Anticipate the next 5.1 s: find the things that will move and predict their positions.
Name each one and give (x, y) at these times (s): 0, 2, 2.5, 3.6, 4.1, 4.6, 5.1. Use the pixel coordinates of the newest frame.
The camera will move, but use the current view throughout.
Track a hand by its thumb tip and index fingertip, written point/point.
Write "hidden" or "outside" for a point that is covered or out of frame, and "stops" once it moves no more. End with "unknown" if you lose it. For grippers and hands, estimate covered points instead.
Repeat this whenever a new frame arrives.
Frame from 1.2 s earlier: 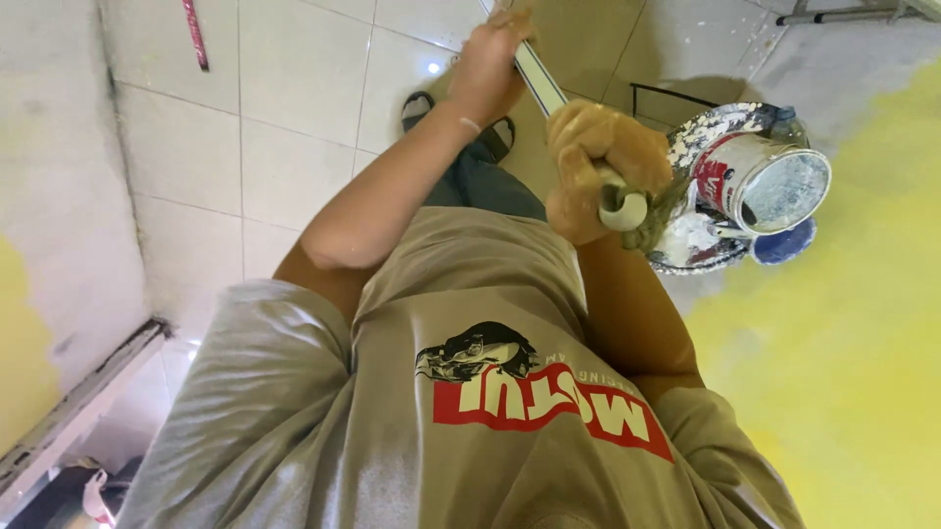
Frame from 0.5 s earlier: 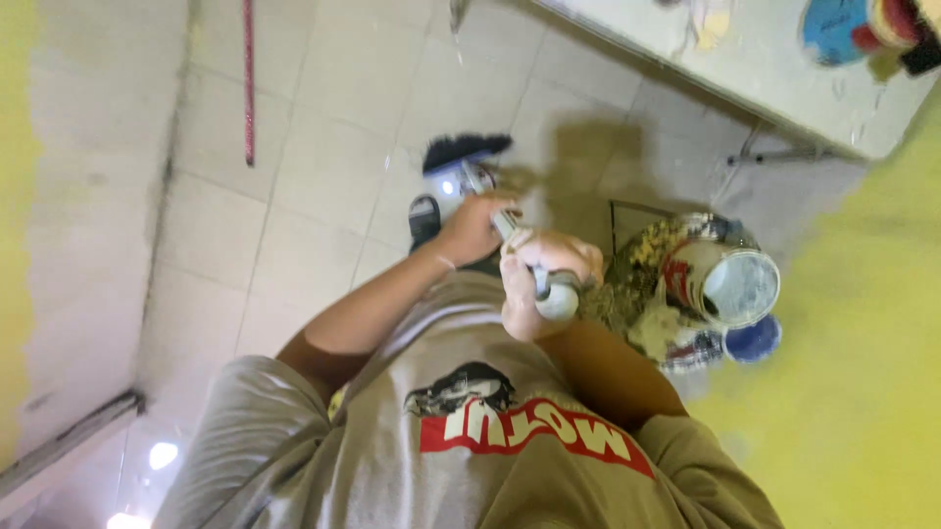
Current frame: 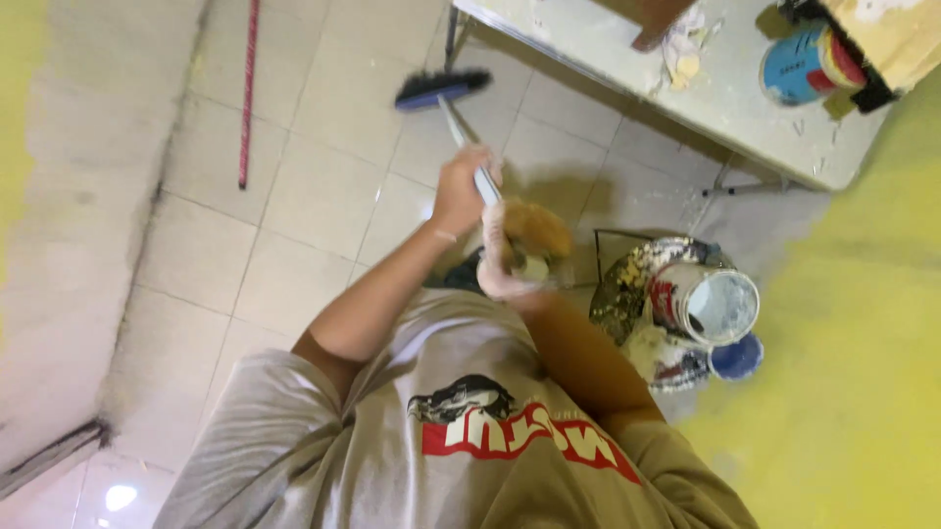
broom with blue head and black bristles: (482, 179) (497, 327) (518, 296) (488, 453) (479, 379) (549, 444) (544, 473)
crumpled silver and red wrapper: hidden (412, 304) (451, 334) (382, 456) (415, 449) (444, 442) (432, 494)
left hand: (493, 180)/(496, 171) (524, 314)/(513, 315) (540, 276)/(530, 278) (524, 428)/(517, 428) (515, 345)/(501, 344) (575, 421)/(564, 418) (572, 443)/(564, 444)
right hand: (502, 216)/(502, 230) (544, 374)/(544, 376) (536, 369)/(540, 376) outside (476, 465)/(487, 460) (581, 505)/(589, 521) outside

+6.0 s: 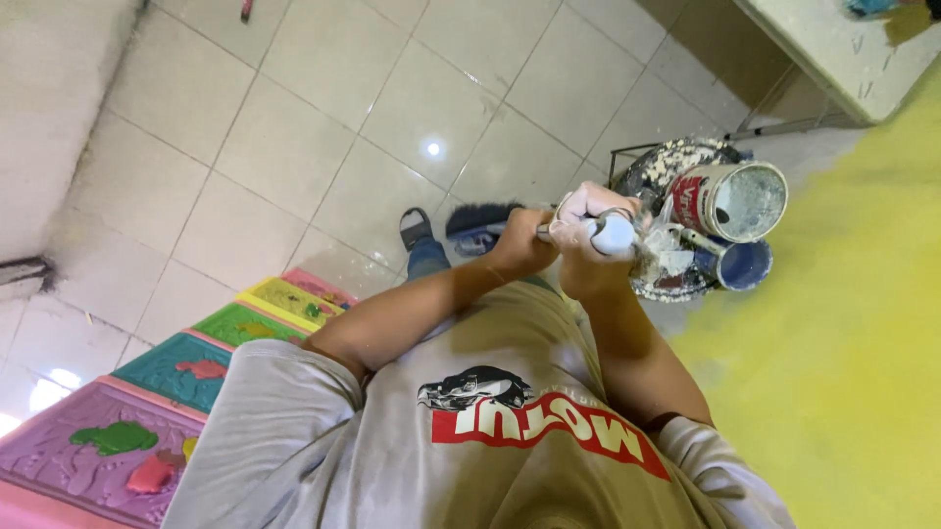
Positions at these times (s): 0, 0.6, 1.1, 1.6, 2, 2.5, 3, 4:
broom with blue head and black bristles: (545, 232) (485, 228) (454, 198) (457, 92) (480, 61) (468, 49) (419, 62) (423, 167)
left hand: (567, 231)/(562, 232) (517, 241)/(510, 232) (500, 200)/(482, 193) (496, 151)/(485, 147) (510, 131)/(508, 118) (495, 107)/(493, 101) (436, 131)/(439, 120) (417, 205)/(414, 192)
right hand: (556, 195)/(566, 204) (486, 247)/(486, 257) (430, 236)/(434, 248) (434, 81)/(427, 84) (469, 54)/(459, 52) (480, 29)/(463, 34) (409, 32)/(394, 29) (390, 171)/(383, 174)

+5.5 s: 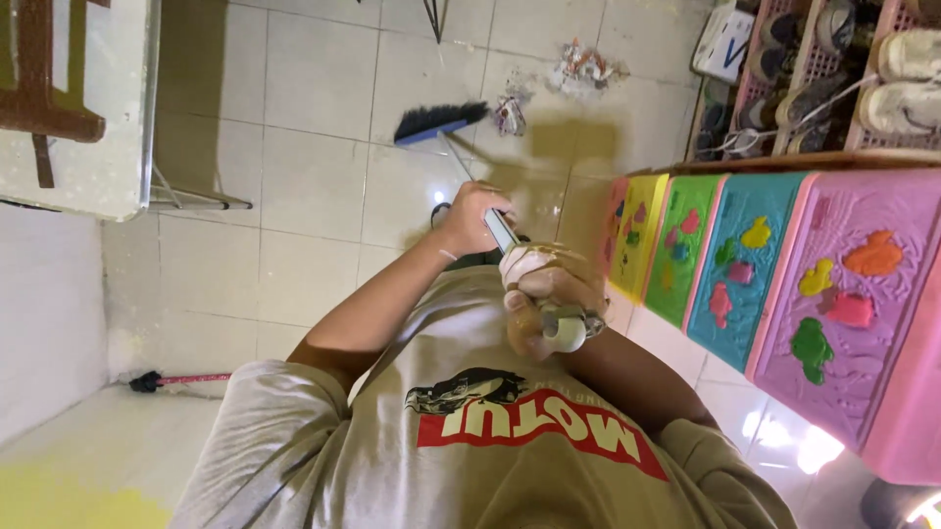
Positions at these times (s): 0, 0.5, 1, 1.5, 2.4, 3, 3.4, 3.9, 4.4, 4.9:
broom with blue head and black bristles: (496, 225) (548, 250) (570, 194) (564, 113) (648, 134) (672, 151) (671, 188) (623, 153) (649, 217) (624, 306)
crumpled silver and red wrapper: (509, 115) (509, 115) (509, 115) (509, 115) (509, 115) (509, 115) (561, 134) (556, 146) (550, 159) (537, 234)
left hand: (510, 226)/(507, 221) (546, 240)/(528, 240) (575, 196)/(559, 188) (564, 127)/(551, 123) (634, 156)/(626, 143) (651, 163)/(654, 164) (650, 214)/(641, 204) (611, 154)/(611, 146) (635, 223)/(637, 211) (622, 293)/(620, 287)
right hand: (511, 287)/(519, 287) (587, 354)/(598, 344) (620, 290)/(620, 292) (596, 148)/(606, 160) (744, 201)/(746, 206) (781, 174)/(785, 182) (770, 232)/(779, 243) (675, 186)/(682, 195) (745, 257)/(745, 267) (697, 391)/(699, 393)

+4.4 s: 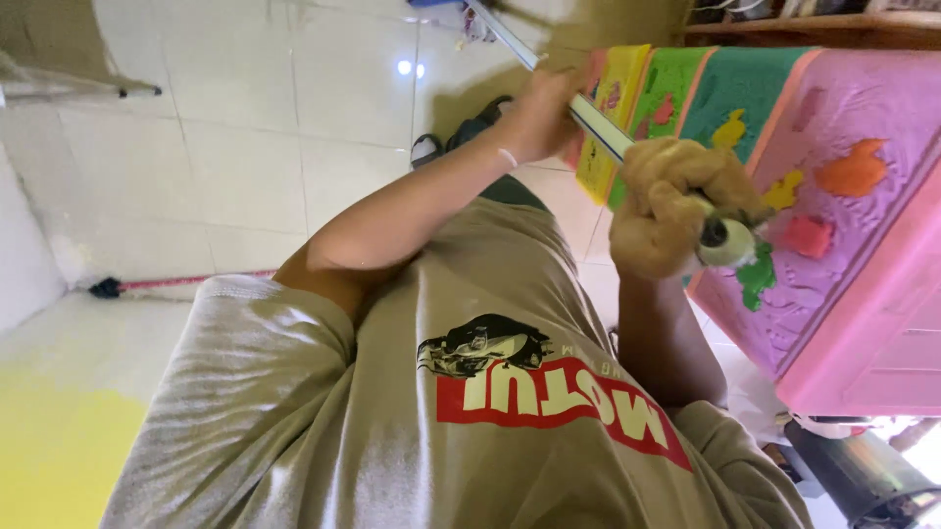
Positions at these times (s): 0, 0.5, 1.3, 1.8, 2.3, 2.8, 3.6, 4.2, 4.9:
broom with blue head and black bristles: (584, 113) (545, 227) (560, 178) (584, 254) (597, 285) (546, 214) (619, 322) (614, 205) (623, 315)
crumpled silver and red wrapper: (476, 25) (447, 141) (512, 157) (512, 157) (512, 157) (512, 157) (512, 157) (532, 188) (556, 224)
left hand: (584, 114)/(587, 98) (561, 204)/(559, 196) (548, 160)/(556, 146) (580, 230)/(582, 227) (603, 250)/(604, 243) (549, 181)/(543, 178) (611, 294)/(620, 288) (605, 185)/(612, 173) (603, 293)/(605, 283)
right hand: (670, 183)/(670, 195) (590, 345)/(595, 343) (586, 276)/(590, 280) (631, 353)/(621, 358) (642, 436)/(643, 426) (608, 310)/(613, 312) (687, 475)/(697, 464) (649, 295)/(650, 301) (704, 446)/(705, 452)

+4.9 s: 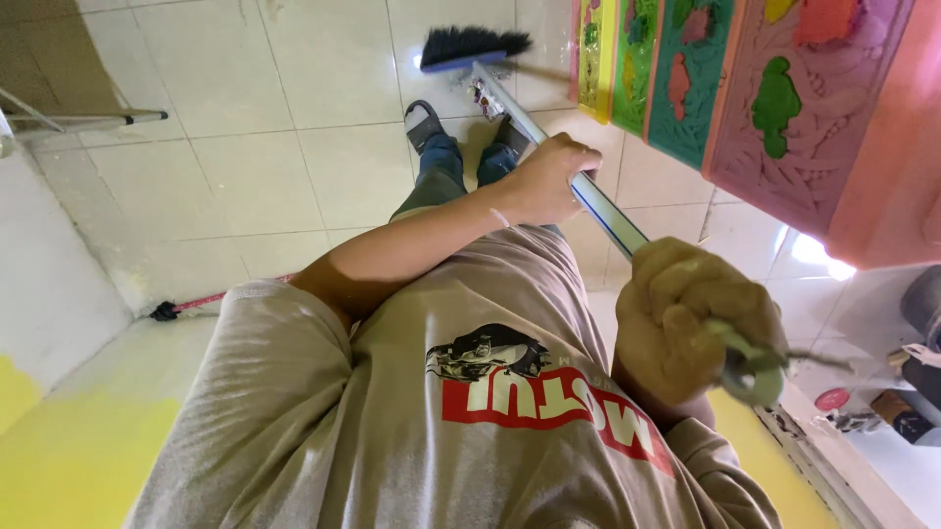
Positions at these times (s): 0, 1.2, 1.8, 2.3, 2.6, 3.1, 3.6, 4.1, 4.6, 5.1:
broom with blue head and black bristles: (587, 191) (610, 208) (552, 143) (543, 222) (559, 303) (554, 285) (604, 271) (689, 344) (615, 351) (612, 290)
crumpled silver and red wrapper: (487, 97) (496, 128) (476, 143) (463, 153) (452, 180) hidden hidden hidden hidden hidden
left hand: (583, 193)/(583, 180) (609, 205)/(607, 197) (564, 119)/(563, 111) (557, 193)/(558, 188) (583, 271)/(579, 272) (574, 243)/(569, 248) (608, 224)/(603, 229) (683, 300)/(684, 308) unknown
right hand: (677, 303)/(685, 315) (717, 305)/(717, 300) (602, 261)/(605, 247) (588, 325)/(585, 324) (606, 443)/(603, 442) (600, 441)/(608, 432) (653, 406)/(661, 400) (813, 509)/(818, 500) (673, 439)/(676, 428) (683, 434)/(688, 428)

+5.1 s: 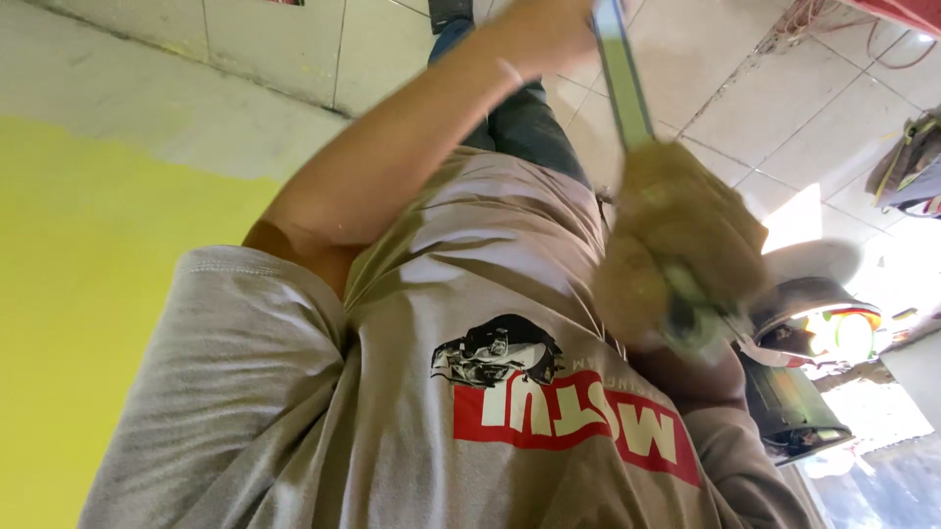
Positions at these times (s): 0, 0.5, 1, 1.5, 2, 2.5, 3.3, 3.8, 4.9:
broom with blue head and black bristles: (616, 56) (656, 196) (688, 3) (640, 192) (603, 97) (606, 67) (649, 158) (581, 27) (578, 206)
left hand: (598, 45)/(595, 50) (648, 163)/(646, 164) (660, 6)/(665, 8) (624, 153)/(625, 166) unknown
right hand: (669, 275)/(675, 272) (695, 447)/(702, 444) (720, 179)/(714, 166) (748, 406)/(749, 403) (656, 285)/(669, 277) (625, 236)/(634, 242) (699, 382)/(698, 370) (556, 185)/(560, 184) (586, 401)/(579, 398)

